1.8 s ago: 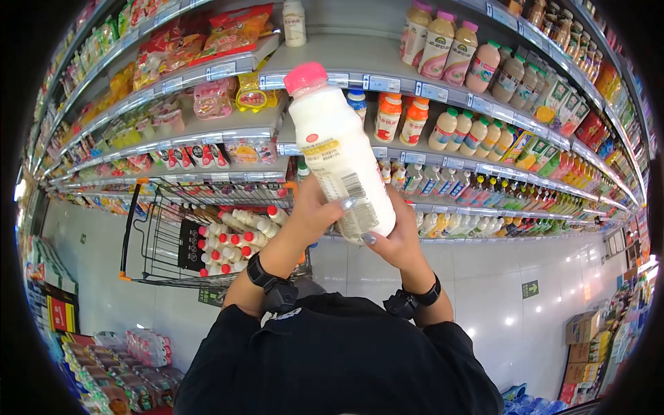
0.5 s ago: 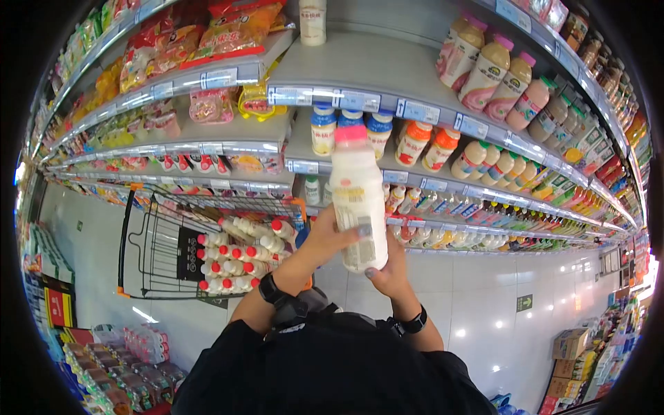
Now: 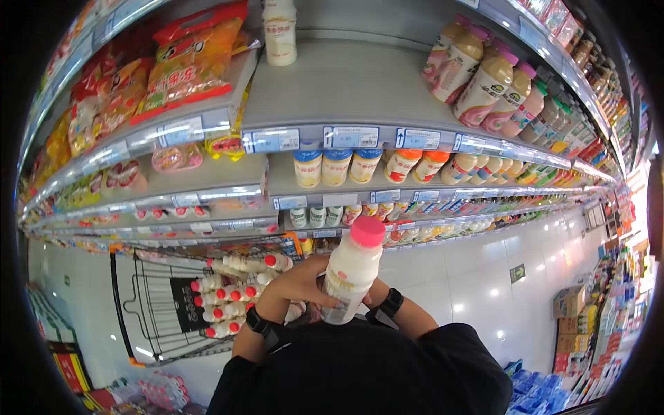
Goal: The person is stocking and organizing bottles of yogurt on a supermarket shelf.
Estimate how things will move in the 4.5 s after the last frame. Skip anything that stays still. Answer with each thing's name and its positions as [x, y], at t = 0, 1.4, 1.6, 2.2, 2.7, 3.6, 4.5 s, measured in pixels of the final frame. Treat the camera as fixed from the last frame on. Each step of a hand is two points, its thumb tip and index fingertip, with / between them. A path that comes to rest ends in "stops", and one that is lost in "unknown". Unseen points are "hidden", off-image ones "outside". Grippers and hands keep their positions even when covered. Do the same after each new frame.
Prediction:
pink-capped white yogurt bottle: [352, 270] [429, 69] [427, 49] [399, 44] [397, 39] [403, 35] [403, 36]
left hand: [340, 307]/[354, 270] [430, 119]/[411, 78] [434, 90]/[418, 60] [398, 54]/[388, 30] [393, 46]/[375, 33] [398, 61]/[391, 32] [398, 70]/[395, 34]
right hand: [365, 288]/[317, 274] [419, 109]/[440, 85] [413, 86]/[433, 72] [403, 75]/[421, 52] [405, 67]/[419, 50] [399, 65]/[415, 45] [402, 61]/[416, 50]

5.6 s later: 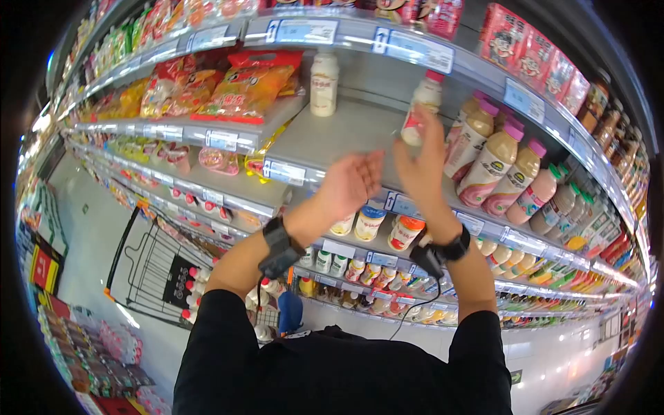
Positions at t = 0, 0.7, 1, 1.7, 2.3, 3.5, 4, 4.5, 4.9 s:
white-capped yogurt bottle with purple label: hidden [240, 284] [245, 289] [242, 293] [287, 291] [424, 356] [419, 368] [421, 363] [408, 360]
left hand: [362, 154]/[381, 153] [292, 310]/[297, 301] [245, 306]/[244, 305] [254, 317]/[251, 296] [286, 318]/[291, 305] [410, 363]/[425, 311] [410, 398]/[442, 332] [410, 382]/[436, 324] [401, 373]/[423, 327]
right hand: [396, 139]/[419, 110] [253, 287]/[249, 278] [250, 291]/[245, 282] [248, 302]/[243, 286] [292, 288]/[300, 270] [431, 370]/[439, 386] [423, 403]/[425, 347] [391, 387]/[445, 359] [378, 387]/[433, 361]

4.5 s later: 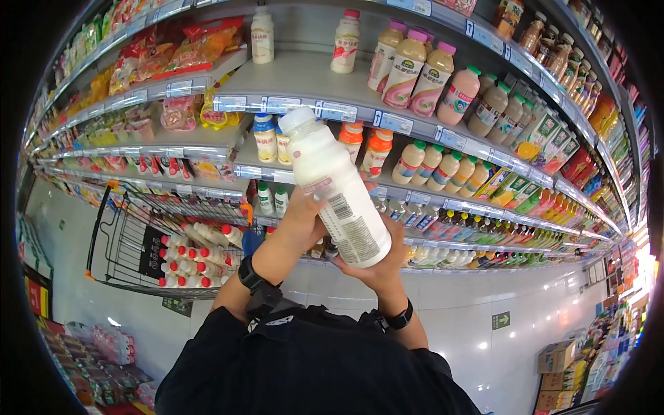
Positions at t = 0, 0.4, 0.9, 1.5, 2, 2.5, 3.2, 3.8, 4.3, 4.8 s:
white-capped yogurt bottle with purple label: [336, 189] [328, 196] [345, 210] [320, 193] [299, 184] [257, 117] [273, 45] [273, 42] [274, 42] [287, 43]
left hand: [318, 189]/[351, 162] [314, 195]/[343, 173] [343, 265]/[365, 209] [328, 213]/[320, 177] [293, 199]/[288, 165] [251, 129]/[243, 88] [268, 61]/[259, 53] [268, 64]/[256, 53] [268, 62]/[258, 55] [266, 46]/[253, 42]
right hand: [333, 260]/[378, 212] [323, 268]/[368, 220] [348, 269]/[337, 234] [315, 233]/[308, 220] [270, 218]/[283, 190] [244, 140]/[256, 106] [259, 77]/[279, 64] [266, 72]/[283, 53] [266, 69]/[283, 61] [277, 56]/[288, 53]

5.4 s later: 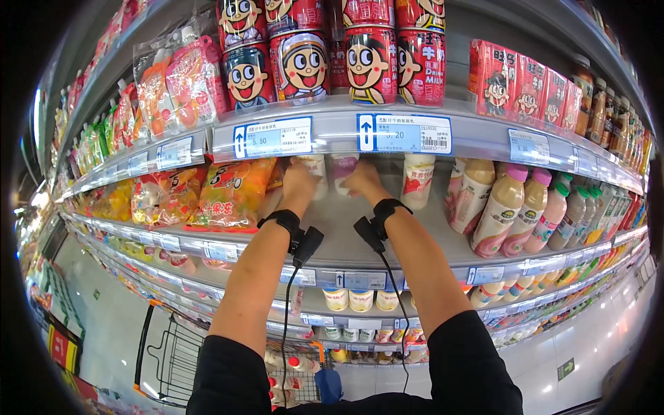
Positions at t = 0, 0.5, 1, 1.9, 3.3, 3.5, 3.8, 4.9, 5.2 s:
white-capped yogurt bottle with purple label: [345, 172] [345, 172] [338, 170] [337, 166] [336, 152] stops
red-capped yogurt bottle with red label: hidden hidden hidden hidden [265, 393] [268, 380] [269, 389] [309, 397] outside
white-capped yogurt bottle with cream label: [314, 174] [319, 174] [317, 172] [312, 164] [309, 154] stops
left hand: [319, 179]/[295, 163] [322, 171]/[308, 167] [316, 171]/[306, 163] [324, 181]/[297, 160] [275, 392]/[268, 389] [267, 387]/[261, 386] [275, 390]/[276, 390] outside/[318, 393] outside
right hand: [340, 186]/[355, 175] [342, 182]/[353, 169] [342, 180]/[346, 161] [337, 187]/[339, 164] [301, 394]/[296, 386] [287, 389]/[281, 379] [267, 387]/[266, 383] [299, 401]/[305, 388] outside/[372, 410]

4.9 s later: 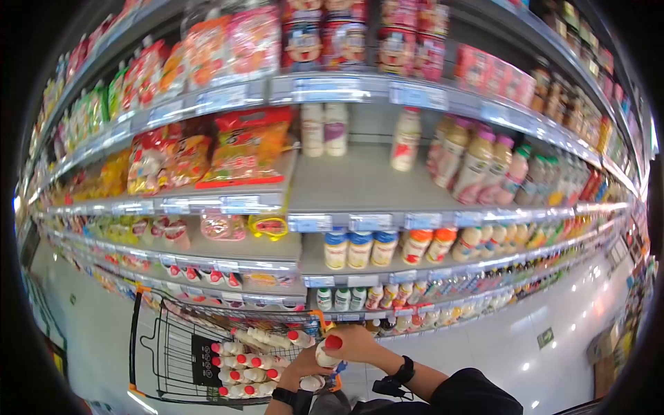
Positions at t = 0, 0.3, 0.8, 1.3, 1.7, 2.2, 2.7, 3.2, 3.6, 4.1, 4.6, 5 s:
red-capped yogurt bottle with red label: [330, 351] [389, 371] [440, 377] [459, 364] [497, 334] [507, 350] [497, 352] [495, 351] [495, 349] [483, 353] [477, 351] [468, 346]
left hand: [336, 373]/[334, 350] [381, 395]/[389, 370] [418, 407]/[439, 377] [419, 401]/[460, 388] [466, 368]/[461, 348] [478, 395]/[474, 348] [470, 392]/[464, 351] [472, 392]/[465, 350] [471, 387]/[466, 351] [457, 395]/[453, 355] [452, 389]/[450, 357] [442, 385]/[441, 350]
right hand: [325, 351]/[327, 339] [403, 358]/[401, 338] [442, 390]/[438, 362] [470, 378]/[440, 348] [506, 342]/[506, 316] [523, 361]/[513, 332] [517, 357]/[504, 332] [513, 356]/[500, 329] [514, 353]/[501, 326] [504, 357]/[487, 331] [499, 354]/[481, 327] [489, 349]/[473, 324]

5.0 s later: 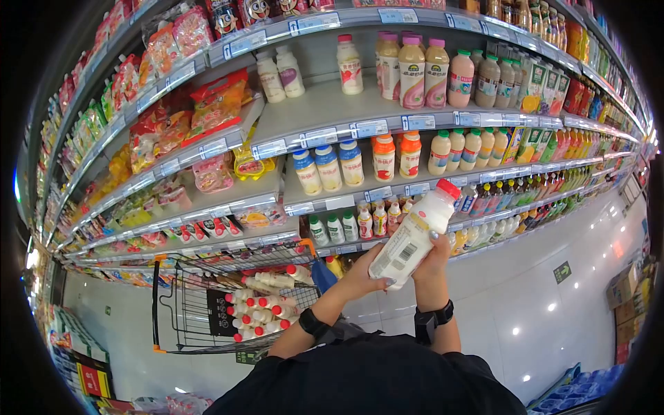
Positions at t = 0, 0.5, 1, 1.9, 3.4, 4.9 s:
red-capped yogurt bottle with red label: [414, 236] [392, 228] [353, 160] [313, 78] [313, 76] [309, 72]
left hand: [392, 282]/[393, 245] [358, 259]/[377, 237] [331, 188]/[330, 169] [318, 97]/[306, 91] [316, 99]/[308, 90] [313, 100]/[299, 81]
right hand: [433, 236]/[412, 208] [416, 229]/[385, 198] [328, 181]/[327, 150] [315, 92]/[319, 79] [313, 91]/[315, 78] [310, 84]/[322, 80]

